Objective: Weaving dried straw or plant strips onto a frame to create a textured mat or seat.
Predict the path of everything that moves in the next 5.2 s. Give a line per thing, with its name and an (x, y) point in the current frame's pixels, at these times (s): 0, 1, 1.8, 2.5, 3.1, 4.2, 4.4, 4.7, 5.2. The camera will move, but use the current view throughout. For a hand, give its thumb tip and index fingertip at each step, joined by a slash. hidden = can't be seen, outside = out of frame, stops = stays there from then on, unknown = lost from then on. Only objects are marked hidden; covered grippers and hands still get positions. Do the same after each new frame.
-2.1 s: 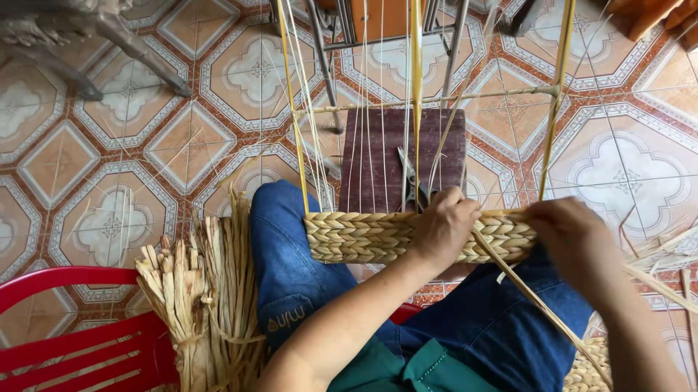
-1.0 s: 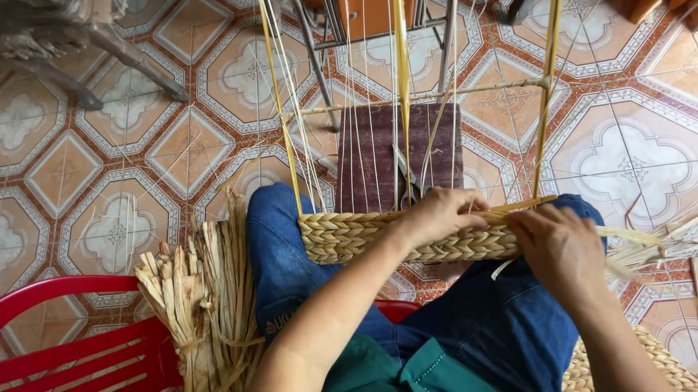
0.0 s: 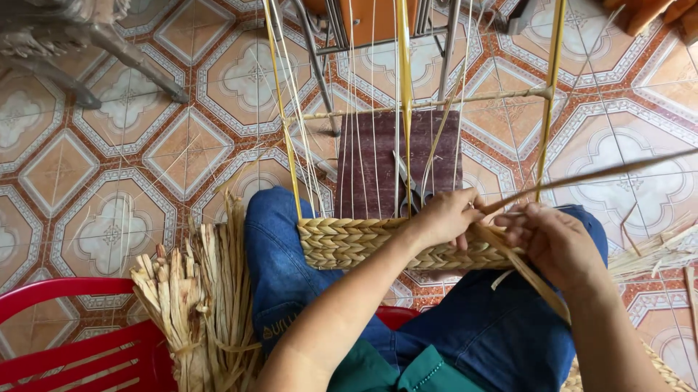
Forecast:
long dried straw strip: (589, 176) (609, 221) (590, 178) (627, 206) (592, 227) (559, 258) (585, 295) (560, 254) (557, 196)
short dried straw strip: (529, 274) (515, 232) (633, 252) (525, 238) (528, 237) (551, 181) (538, 213) (671, 246) (667, 259)
left hand: (479, 214)/(481, 215) (490, 206)/(495, 207) (493, 217)/(498, 206) (513, 219)/(516, 210) (507, 213)/(487, 199) (505, 211)/(503, 209) (505, 215)/(512, 211) (505, 197)/(502, 199) (528, 230)/(531, 219)
right hand: (533, 206)/(514, 208) (516, 242)/(521, 230) (544, 199)/(538, 198) (527, 226)/(534, 213) (551, 240)/(557, 233) (542, 203)/(531, 201) (541, 214)/(548, 201) (546, 219)/(560, 216) (544, 237)/(548, 229)

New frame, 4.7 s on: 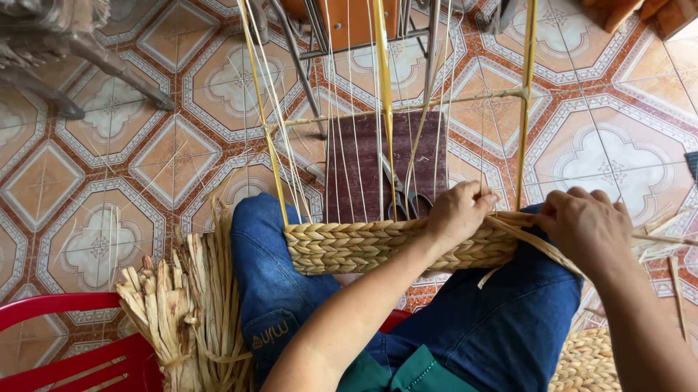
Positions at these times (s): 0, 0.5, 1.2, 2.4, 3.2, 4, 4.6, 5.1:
long dried straw strip: (548, 249) (543, 192) (536, 110) (615, 211) (646, 251) (615, 251) (419, 160) (548, 111)
short dried straw strip: (654, 238) (651, 251) (646, 258) (592, 241) (481, 166) (476, 146) (469, 278) (480, 270)
left hand: (493, 195)/(489, 196) (516, 226)/(519, 216) (513, 205)/(506, 210) (533, 219)/(527, 201) (528, 212)/(528, 200) (508, 190)/(494, 187) (484, 229)/(496, 224) (508, 199)/(502, 202)
right hand: (533, 215)/(547, 212) (531, 233)/(536, 225) (520, 183)/(527, 174) (684, 207)/(656, 212) (532, 213)/(534, 203) (523, 216)/(522, 189) (508, 206)/(511, 192) (516, 198)/(512, 196)

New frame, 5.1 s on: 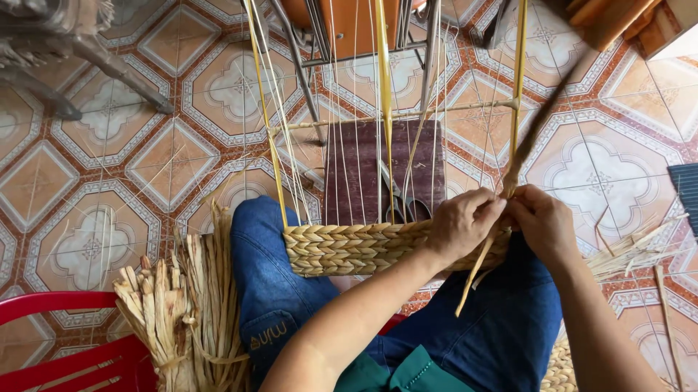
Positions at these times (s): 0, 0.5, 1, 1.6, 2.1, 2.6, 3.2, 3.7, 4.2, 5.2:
long dried straw strip: (540, 120) (361, 201) (317, 209) (319, 211) (333, 241) (329, 227) (395, 140) (354, 157) (421, 224) (334, 232)
short dried straw strip: (474, 272) (478, 270) (478, 226) (479, 175) (458, 228) (456, 217) hidden hidden (427, 236) (463, 183)
left hand: (502, 204)/(496, 206) (467, 214)/(460, 199) (453, 226)/(459, 221) (477, 212)/(477, 193) (441, 210)/(440, 203) (432, 225)/(439, 220) (467, 198)/(474, 196) (455, 206)/(451, 175) (415, 228)/(405, 237) (453, 205)/(448, 200)
right hand: (509, 203)/(506, 201) (498, 210)/(496, 201) (522, 199)/(518, 195) (491, 206)/(492, 196) (478, 211)/(474, 205) (491, 203)/(489, 194) (482, 205)/(480, 200) (467, 210)/(462, 204) (461, 202)/(463, 198) (463, 205)/(462, 202)

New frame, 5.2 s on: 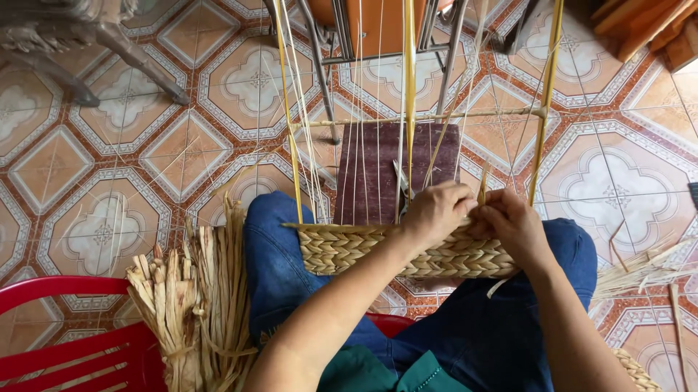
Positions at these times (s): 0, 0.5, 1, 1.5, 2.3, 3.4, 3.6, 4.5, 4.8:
wire frame with woven straw panel: (410, 245) (413, 241) (414, 239) (413, 241) (414, 239) (417, 243) (418, 240) (420, 240) (448, 228)
long dried straw strip: (349, 229) (350, 246) (330, 231) (431, 159) (334, 219) (353, 243) (342, 241) (426, 263) (426, 263)
short dried straw strip: (483, 187) (448, 230) (437, 219) (436, 224) (436, 232) hidden hidden hidden hidden
left hand: (471, 209)/(466, 203) (426, 215)/(419, 213) (416, 223)/(423, 219) (447, 205)/(452, 203) (413, 219)/(409, 216) (453, 210)/(447, 209) (448, 215)/(444, 210) (370, 303)/(381, 278) (265, 240)/(268, 235)
right hand: (482, 209)/(481, 205) (470, 210)/(470, 207) (471, 216)/(469, 201) (464, 209)/(464, 202) (456, 210)/(455, 205) (452, 210)/(451, 206) (445, 215)/(443, 205) (515, 203)/(509, 202) (546, 212)/(535, 209)

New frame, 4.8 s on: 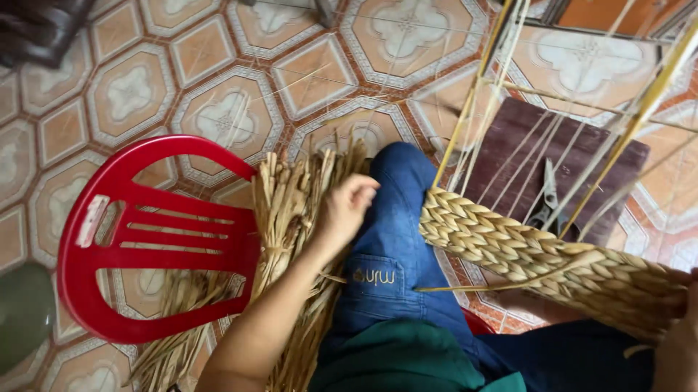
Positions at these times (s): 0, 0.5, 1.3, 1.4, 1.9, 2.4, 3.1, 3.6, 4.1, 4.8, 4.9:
long dried straw strip: (513, 284) (513, 284) (449, 254) (448, 252) (451, 244) (451, 245) (517, 173) (637, 177) (451, 191) (436, 191) (440, 186)
long curved straw strip: hidden (326, 232) (376, 230) (378, 228) (376, 223) (381, 228) (379, 220) (390, 237) (379, 248) (394, 168) (480, 139)
left hand: (373, 195)/(376, 191) (354, 155)/(350, 163) (583, 262)/(580, 253) (575, 255)/(567, 249) (572, 250)/(565, 245) (552, 259)/(559, 245) (563, 244)/(558, 232) (586, 252)/(577, 248) (541, 254)/(524, 235) (540, 226)/(535, 212) (579, 243)/(563, 226)
right hand: (694, 293)/(678, 284) (675, 290)/(662, 282) (589, 251)/(596, 244) (591, 252)/(598, 251) (586, 270)/(596, 268) (586, 236)/(592, 235) (575, 240)/(578, 233) (582, 237)/(581, 232) (568, 233)/(569, 230) (548, 238)/(556, 225) (557, 235)/(564, 228)

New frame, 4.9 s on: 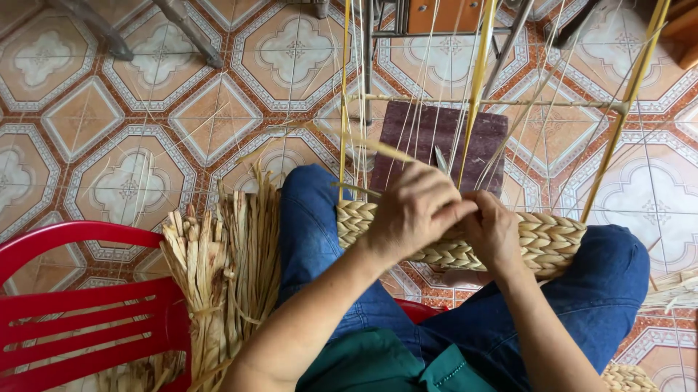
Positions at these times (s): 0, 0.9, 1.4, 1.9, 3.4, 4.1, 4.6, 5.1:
wire frame with woven straw panel: (456, 234) (456, 228) (455, 232) (446, 248) (460, 247) stops
long dried straw strip: (360, 191) (427, 227) (414, 235) hidden hidden hidden hidden hidden
long curved straw strip: (365, 143) (445, 154) (424, 183) (403, 207) (294, 287) (397, 132) (336, 145) (291, 177)
left hand: (471, 212)/(455, 201) (414, 202)/(417, 201) (405, 285)/(394, 272) (416, 259)/(409, 256) (426, 233)/(426, 209) (429, 205)/(434, 205) (428, 235)/(422, 203) (407, 220)/(397, 213)
right hand: (462, 207)/(465, 199) (467, 199)/(459, 189) (463, 216)/(454, 196) (438, 245)/(437, 235) (455, 217)/(451, 208) (442, 210)/(442, 206) (437, 221)/(432, 211) (417, 218)/(417, 207)

